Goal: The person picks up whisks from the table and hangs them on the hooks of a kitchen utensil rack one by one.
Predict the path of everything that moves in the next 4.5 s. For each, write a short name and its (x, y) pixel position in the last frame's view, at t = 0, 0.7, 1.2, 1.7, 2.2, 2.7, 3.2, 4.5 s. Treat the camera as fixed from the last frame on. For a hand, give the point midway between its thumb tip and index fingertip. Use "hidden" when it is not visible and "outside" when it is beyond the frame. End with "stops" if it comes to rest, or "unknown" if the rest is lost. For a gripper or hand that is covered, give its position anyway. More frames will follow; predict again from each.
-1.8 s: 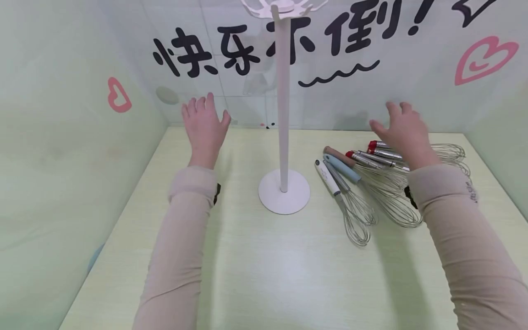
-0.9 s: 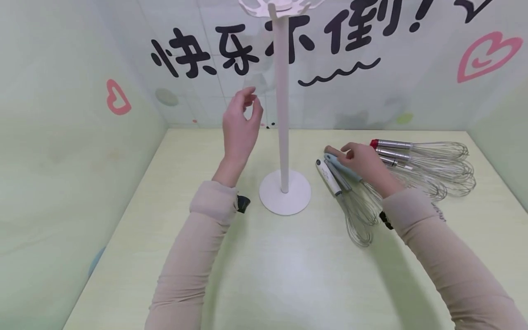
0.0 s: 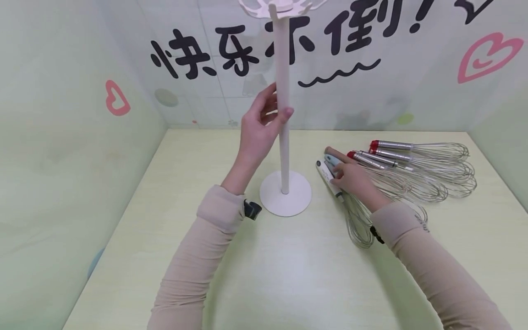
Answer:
white-handled whisk: (342, 201) (338, 201) (337, 201) (338, 196) (339, 179) (342, 163) (340, 147) (346, 109)
left hand: (278, 97) (279, 101) (278, 104) (279, 103) (278, 103) (280, 104) (276, 98) (243, 11)
right hand: (324, 176) (320, 181) (319, 181) (321, 173) (327, 160) (330, 145) (329, 131) (331, 92)

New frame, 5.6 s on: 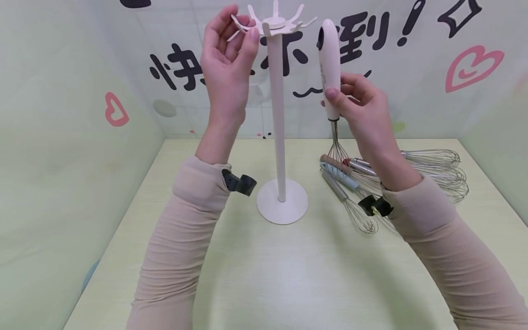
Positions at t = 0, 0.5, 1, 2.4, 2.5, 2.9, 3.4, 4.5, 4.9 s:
white-handled whisk: (332, 99) (340, 89) (341, 84) (317, 96) (317, 95) (312, 93) (311, 92) (301, 92) (301, 92)
left hand: (239, 23) (239, 23) (239, 22) (240, 22) (240, 22) (239, 22) (236, 25) (252, 30) (252, 27)
right hand: (319, 85) (321, 73) (321, 69) (297, 87) (295, 89) (293, 92) (294, 96) (323, 126) (326, 148)

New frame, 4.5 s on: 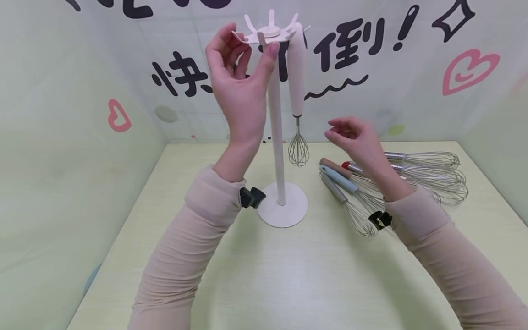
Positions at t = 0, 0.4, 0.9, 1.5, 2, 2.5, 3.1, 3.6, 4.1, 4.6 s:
white utensil rack with rotating hooks: (276, 121) (276, 121) (275, 121) (274, 121) (272, 121) (271, 121) (270, 121) (269, 120) stops
small steel-handled whisk: (346, 204) (346, 204) (346, 204) (346, 204) (346, 204) (344, 203) (343, 197) (346, 183) (347, 165) (343, 154)
left hand: (247, 39) (248, 36) (246, 37) (242, 37) (240, 36) (237, 36) (235, 34) (231, 32) (226, 31) (223, 28)
right hand: (320, 129) (324, 151) (330, 168) (331, 178) (327, 188) (328, 193) (327, 189) (331, 173) (334, 152) (330, 141)

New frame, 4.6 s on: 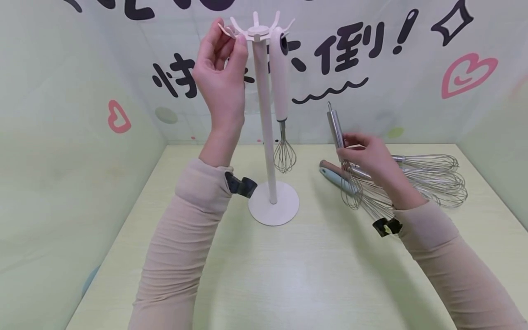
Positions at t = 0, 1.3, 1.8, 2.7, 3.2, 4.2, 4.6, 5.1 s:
small steel-handled whisk: (343, 157) (340, 144) (340, 144) (340, 131) (340, 119) (322, 102) (318, 97) (311, 101)
left hand: (224, 31) (241, 30) (237, 31) (236, 29) (234, 27) (238, 28) stops
right hand: (330, 143) (329, 133) (328, 133) (327, 122) (328, 111) (310, 99) (305, 95) (299, 97)

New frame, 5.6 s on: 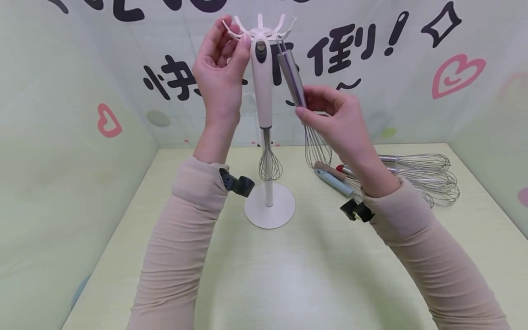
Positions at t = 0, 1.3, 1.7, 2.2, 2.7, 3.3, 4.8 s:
small steel-handled whisk: (301, 106) (286, 109) (285, 109) (282, 108) stops
left hand: (231, 29) (233, 29) (233, 30) (227, 31) (230, 33) (243, 36) (237, 34)
right hand: (290, 102) (275, 112) (275, 117) (275, 119) (280, 121) (302, 130) (328, 165)

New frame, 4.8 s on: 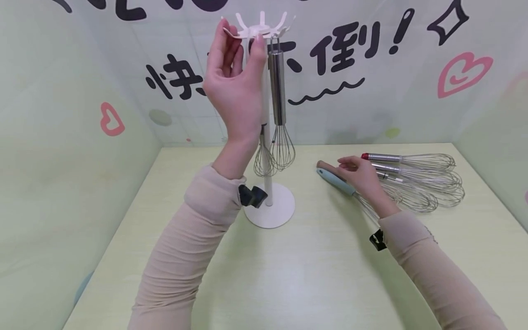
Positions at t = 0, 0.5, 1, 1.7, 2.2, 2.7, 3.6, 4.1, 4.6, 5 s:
blue-handled whisk: (360, 197) (360, 197) (360, 197) (355, 197) (355, 198) (351, 199) (351, 187) (350, 180) (342, 172) (339, 168)
left hand: (236, 32) (232, 31) (232, 30) (230, 28) (226, 29) (221, 28) (234, 32) (234, 32) (230, 31) (221, 29)
right hand: (331, 166) (333, 175) (335, 183) (333, 187) (331, 189) (328, 189) (332, 172) (331, 161) (324, 151) (321, 149)

